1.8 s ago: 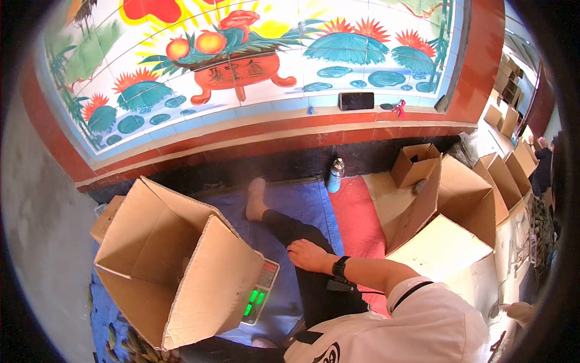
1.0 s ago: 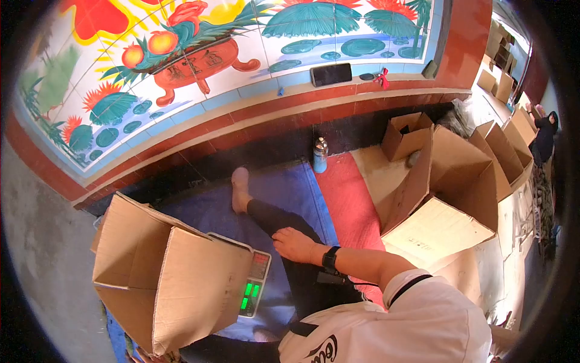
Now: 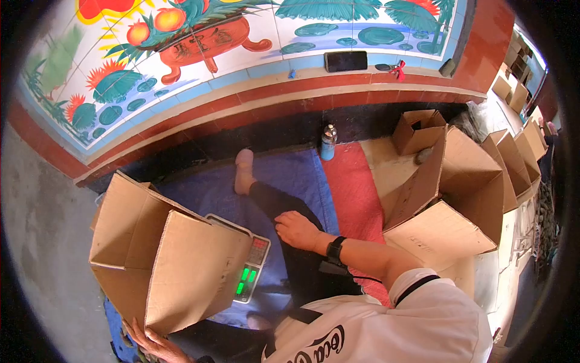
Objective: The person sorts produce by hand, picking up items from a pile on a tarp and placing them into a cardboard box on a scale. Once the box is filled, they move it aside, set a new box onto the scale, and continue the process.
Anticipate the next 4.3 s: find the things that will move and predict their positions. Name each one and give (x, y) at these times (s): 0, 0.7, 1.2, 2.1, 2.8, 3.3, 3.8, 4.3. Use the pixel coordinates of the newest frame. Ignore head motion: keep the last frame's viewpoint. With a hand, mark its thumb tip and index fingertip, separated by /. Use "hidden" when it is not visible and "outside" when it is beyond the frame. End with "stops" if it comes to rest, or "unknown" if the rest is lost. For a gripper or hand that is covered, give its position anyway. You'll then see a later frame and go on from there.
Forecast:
pinkish oblong tuber: hidden hidden hidden hidden (266, 357) (279, 354) (277, 357) outside
left hand: (146, 330)/(131, 319) (148, 342)/(126, 334) (170, 357)/(160, 353) (246, 358)/(244, 359) outside outside outside outside

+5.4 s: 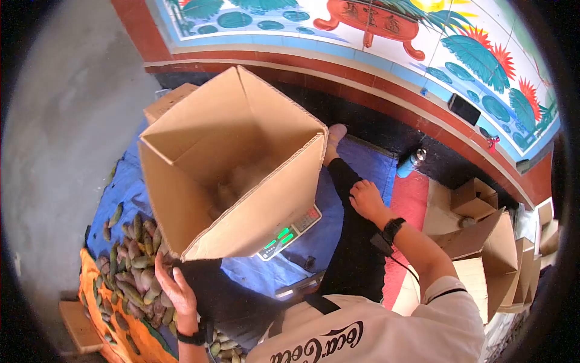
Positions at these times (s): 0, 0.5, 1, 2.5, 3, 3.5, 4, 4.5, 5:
large open cardboard box with printed symbols: (234, 168) (243, 178) (244, 178) (244, 169) (246, 168) (247, 164) (226, 161) (235, 172) (235, 172)
left hand: (174, 268)/(158, 255) (190, 280)/(179, 272) (207, 254)/(184, 238) (205, 256)/(181, 242) (207, 257)/(183, 242) (205, 255)/(184, 242) (202, 256)/(184, 243) (207, 259)/(189, 248) (202, 258)/(183, 246)
right hand: (351, 199)/(354, 195) (340, 183)/(339, 174) (342, 178)/(341, 170) (351, 178)/(348, 168) (352, 177)/(350, 167) (353, 179)/(350, 168) (359, 196)/(356, 181) (362, 206)/(361, 187) (389, 226)/(393, 207)

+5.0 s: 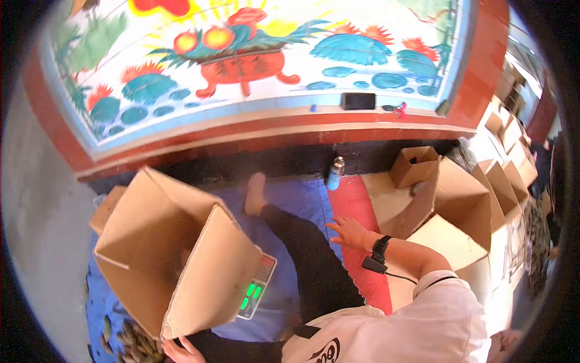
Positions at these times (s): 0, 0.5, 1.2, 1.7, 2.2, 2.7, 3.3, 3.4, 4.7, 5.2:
open empty cardboard box: (444, 218) (444, 218) (445, 216) (439, 227) (436, 227) (437, 229) (435, 236) (436, 238) (430, 256) (456, 248)
left hand: (180, 334)/(163, 330) (182, 335)/(168, 333) (181, 332)/(164, 329) (182, 333)/(165, 329) (181, 333)/(167, 331) (178, 342)/(166, 342) (175, 346)/(165, 343) (175, 343)/(164, 341) (179, 340)/(172, 335) (178, 336)/(163, 332)
right hand: (332, 240)/(328, 224) (386, 235)/(389, 230) (396, 239)/(397, 237) (408, 275)/(408, 268) (402, 234)/(401, 224) (401, 226)/(406, 214) (408, 227)/(410, 221) (413, 229)/(413, 225) (360, 250)/(362, 245) (353, 238)/(351, 234)

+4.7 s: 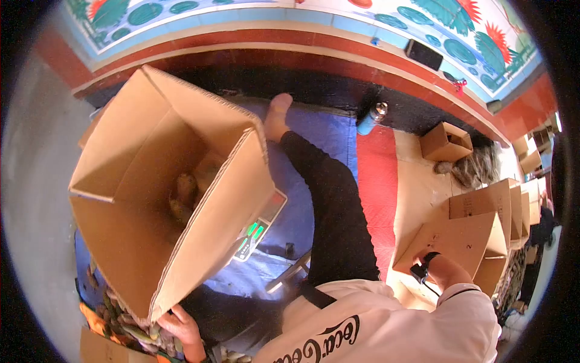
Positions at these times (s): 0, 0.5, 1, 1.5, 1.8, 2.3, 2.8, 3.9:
open empty cardboard box: (455, 254) (476, 255) stops
left hand: (168, 302)/(160, 294) (168, 300)/(149, 293) (169, 298)/(149, 289) (170, 298)/(156, 286) (169, 300)/(155, 287) (146, 312)/(138, 295) (98, 289)/(100, 271) (113, 258)/(119, 262)
right hand: (381, 213)/(384, 209) (386, 203)/(384, 196) (396, 184)/(394, 176) (368, 193)/(366, 186) (339, 173)/(337, 167) (248, 95)/(247, 104) (200, 108)/(212, 97) (203, 114)/(223, 104)

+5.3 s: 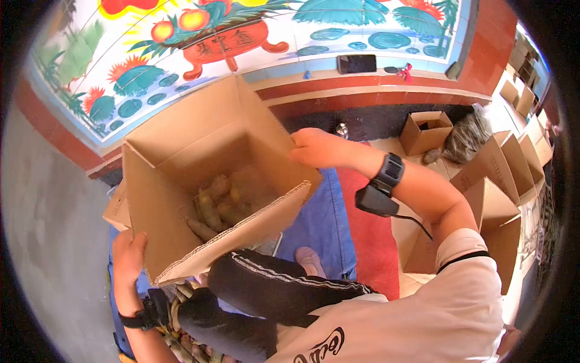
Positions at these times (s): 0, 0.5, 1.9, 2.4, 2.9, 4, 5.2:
large open cardboard box with printed symbols: (217, 177) (333, 165) (391, 182) (393, 177) (393, 177) (399, 169) (403, 167)
left hand: (141, 234)/(141, 239) (254, 196)/(248, 201) (183, 288)/(182, 287) (197, 287)/(191, 285) (196, 293)/(189, 291) (196, 288)/(191, 291) (197, 287)/(192, 289)
right hand: (291, 156)/(298, 158) (410, 159)/(409, 158) (429, 131)/(429, 131) (257, 187)/(264, 181) (317, 220)/(320, 220) (349, 176)/(350, 167) (367, 219)/(367, 211)

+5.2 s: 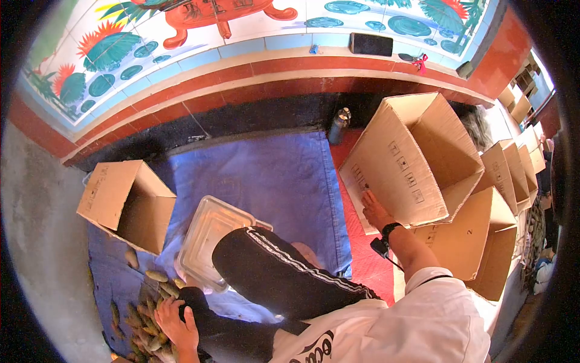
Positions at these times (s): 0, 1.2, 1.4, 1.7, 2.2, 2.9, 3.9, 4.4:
large open cardboard box with printed symbols: (412, 163) (422, 162) (422, 162) (422, 162) (422, 162) (422, 162) (427, 161) (429, 161)
left hand: (187, 306)/(180, 305) (190, 312)/(182, 308) (190, 313)/(182, 308) (189, 307)/(182, 300) (193, 303)/(188, 297) (192, 302)/(186, 297) (198, 301)/(189, 295) (197, 290)/(190, 286)
right hand: (368, 215)/(368, 206) (338, 210)/(335, 204) (350, 208)/(347, 202) (381, 204)/(382, 200) (452, 192)/(453, 180) (475, 213)/(477, 214) (435, 173)/(439, 174) (496, 166)/(497, 167)

